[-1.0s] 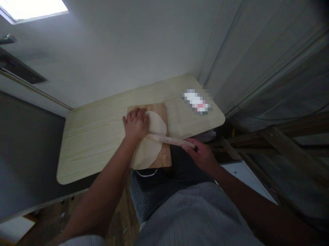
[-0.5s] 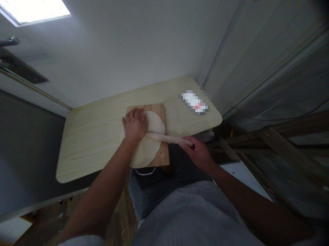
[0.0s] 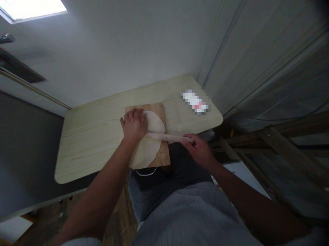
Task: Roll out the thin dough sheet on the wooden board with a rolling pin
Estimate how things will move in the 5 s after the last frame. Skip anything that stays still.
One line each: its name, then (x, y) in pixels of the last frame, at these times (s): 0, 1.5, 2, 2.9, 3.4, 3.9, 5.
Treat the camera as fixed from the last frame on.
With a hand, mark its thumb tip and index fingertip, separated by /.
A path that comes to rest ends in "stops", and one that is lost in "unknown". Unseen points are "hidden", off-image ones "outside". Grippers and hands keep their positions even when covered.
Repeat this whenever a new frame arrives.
wooden rolling pin: (164, 137) (163, 131) (163, 137) (159, 139) (157, 142) (155, 138) (161, 133)
left hand: (144, 115)/(143, 110) (146, 106)/(144, 104) (144, 114)/(144, 110) (136, 109)/(137, 107) (139, 131)/(136, 121) (140, 119)/(138, 111) (154, 108)/(152, 100)
right hand: (182, 142)/(182, 139) (183, 130)/(183, 134) (181, 143)/(181, 140) (176, 149)/(177, 149) (174, 153)/(175, 152) (171, 150)/(172, 148) (173, 145)/(175, 146)

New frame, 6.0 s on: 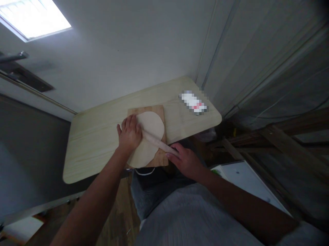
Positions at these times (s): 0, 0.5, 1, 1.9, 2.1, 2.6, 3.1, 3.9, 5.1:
wooden rolling pin: (154, 141) (161, 134) (162, 130) (164, 125) (162, 127) (160, 135) (162, 130) (162, 124) (166, 119)
left hand: (139, 125)/(136, 116) (146, 117)/(144, 108) (148, 114)/(147, 105) (151, 107)/(150, 101) (150, 109)/(148, 103) (143, 125)/(141, 116) (144, 123)/(141, 115) (146, 114)/(144, 106) (151, 100)/(148, 95)
right hand: (167, 154)/(170, 150) (175, 141)/(178, 140) (178, 133)/(180, 134) (180, 130)/(182, 128) (180, 133)/(181, 130) (176, 142)/(178, 139) (179, 133)/(182, 131) (177, 126)/(180, 125) (182, 120)/(184, 122)

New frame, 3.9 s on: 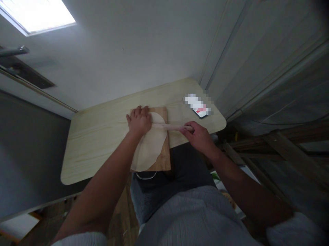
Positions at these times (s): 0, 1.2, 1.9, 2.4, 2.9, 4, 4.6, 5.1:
wooden rolling pin: (165, 126) (169, 121) (166, 125) (165, 132) (166, 128) (170, 122) stops
left hand: (149, 115)/(147, 107) (154, 101)/(152, 96) (154, 106)/(152, 102) (150, 116)/(149, 110) (152, 112)/(151, 106) (158, 99)/(156, 97) (156, 97)/(154, 99) (156, 105)/(155, 102)
right hand: (181, 129)/(184, 128) (186, 124)/(187, 125) (185, 125)/(188, 126) (183, 132)/(185, 132) (183, 133)/(186, 134) (184, 128)/(186, 130) stops

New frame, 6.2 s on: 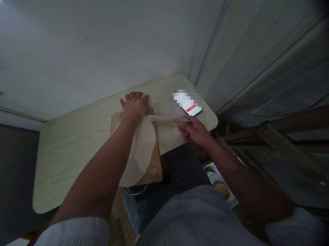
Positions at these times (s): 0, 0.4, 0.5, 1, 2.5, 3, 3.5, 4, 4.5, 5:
wooden rolling pin: (162, 119) (162, 118) (162, 118) (159, 125) (164, 120) (163, 123) (158, 136) (154, 162) (158, 167) (156, 167)
thin pale dough sheet: (135, 149) (135, 149) (135, 149) (135, 149) (135, 149) (135, 149) (131, 150) (130, 152) (130, 152) (127, 154)
wooden board with metal handle: (136, 146) (136, 146) (136, 146) (136, 146) (136, 146) (136, 146) (135, 147) (134, 150) (132, 149) (129, 150)
left hand: (146, 96)/(144, 95) (144, 96)/(141, 96) (145, 96)/(142, 96) (142, 109)/(141, 104) (150, 98)/(148, 94) (146, 104)/(145, 101) (142, 134)/(136, 123) (135, 179)/(126, 163) (150, 187)/(137, 172) (157, 190)/(153, 176)
right hand: (179, 123)/(180, 119) (180, 123)/(180, 117) (179, 123)/(180, 117) (176, 126)/(178, 124) (178, 126)/(180, 122) (177, 125)/(178, 126) (172, 138)/(174, 138) (168, 175)/(171, 171) (174, 183)/(176, 178) (170, 182)/(173, 177)

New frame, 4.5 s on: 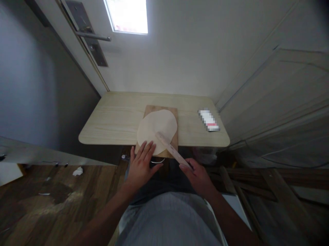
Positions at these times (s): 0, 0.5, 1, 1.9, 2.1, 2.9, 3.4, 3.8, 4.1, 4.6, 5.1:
wooden rolling pin: (172, 150) (171, 149) (172, 147) (173, 145) (175, 142) (179, 127) (158, 139) (148, 148) (144, 151) (148, 149) (149, 149)
thin pale dough sheet: (156, 132) (154, 132) (154, 131) (152, 133) (150, 133) (150, 132) (152, 131) stops
wooden board with metal handle: (158, 131) (156, 130) (153, 131) (151, 134) (147, 134) stops
left hand: (160, 163)/(157, 146) (164, 167)/(167, 154) (167, 160)/(169, 149) (161, 161)/(161, 145) (165, 159)/(165, 143) (146, 127)/(142, 119) (148, 116)/(148, 112) (146, 128)/(148, 122) (144, 128)/(147, 123) (155, 124)/(157, 119) (154, 120)/(156, 118)
right hand: (181, 165)/(181, 167) (180, 163)/(180, 164) (180, 159)/(181, 160) (179, 156)/(180, 157) (181, 154)/(182, 155) (184, 138)/(185, 142) (165, 150)/(167, 151) (156, 164)/(159, 163) (150, 169)/(152, 168) (152, 167)/(156, 172) (151, 167)/(156, 172)

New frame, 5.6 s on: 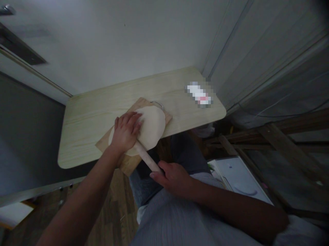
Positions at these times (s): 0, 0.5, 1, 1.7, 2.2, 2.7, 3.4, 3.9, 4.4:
wooden rolling pin: (143, 154) (148, 150) (149, 146) (151, 147) (164, 132) (157, 99) (138, 78) (146, 74) (122, 80)
thin pale dough sheet: (138, 131) (138, 131) (138, 131) (138, 131) (138, 132) (139, 131) (136, 132) (134, 130) (131, 131)
left hand: (140, 124)/(141, 116) (148, 119)/(147, 111) (149, 113)/(148, 109) (151, 117)/(149, 110) (132, 109)/(131, 108) (138, 114)/(138, 108) (137, 115)/(137, 111) (126, 111)/(122, 111) (117, 116)/(113, 114)
right hand: (151, 175)/(160, 176) (157, 168)/(162, 170) (158, 161)/(161, 159) (160, 165)/(163, 161) (175, 149)/(177, 150) (160, 119)/(162, 117) (147, 112)/(146, 107) (144, 106)/(148, 106) (136, 103)/(135, 100)

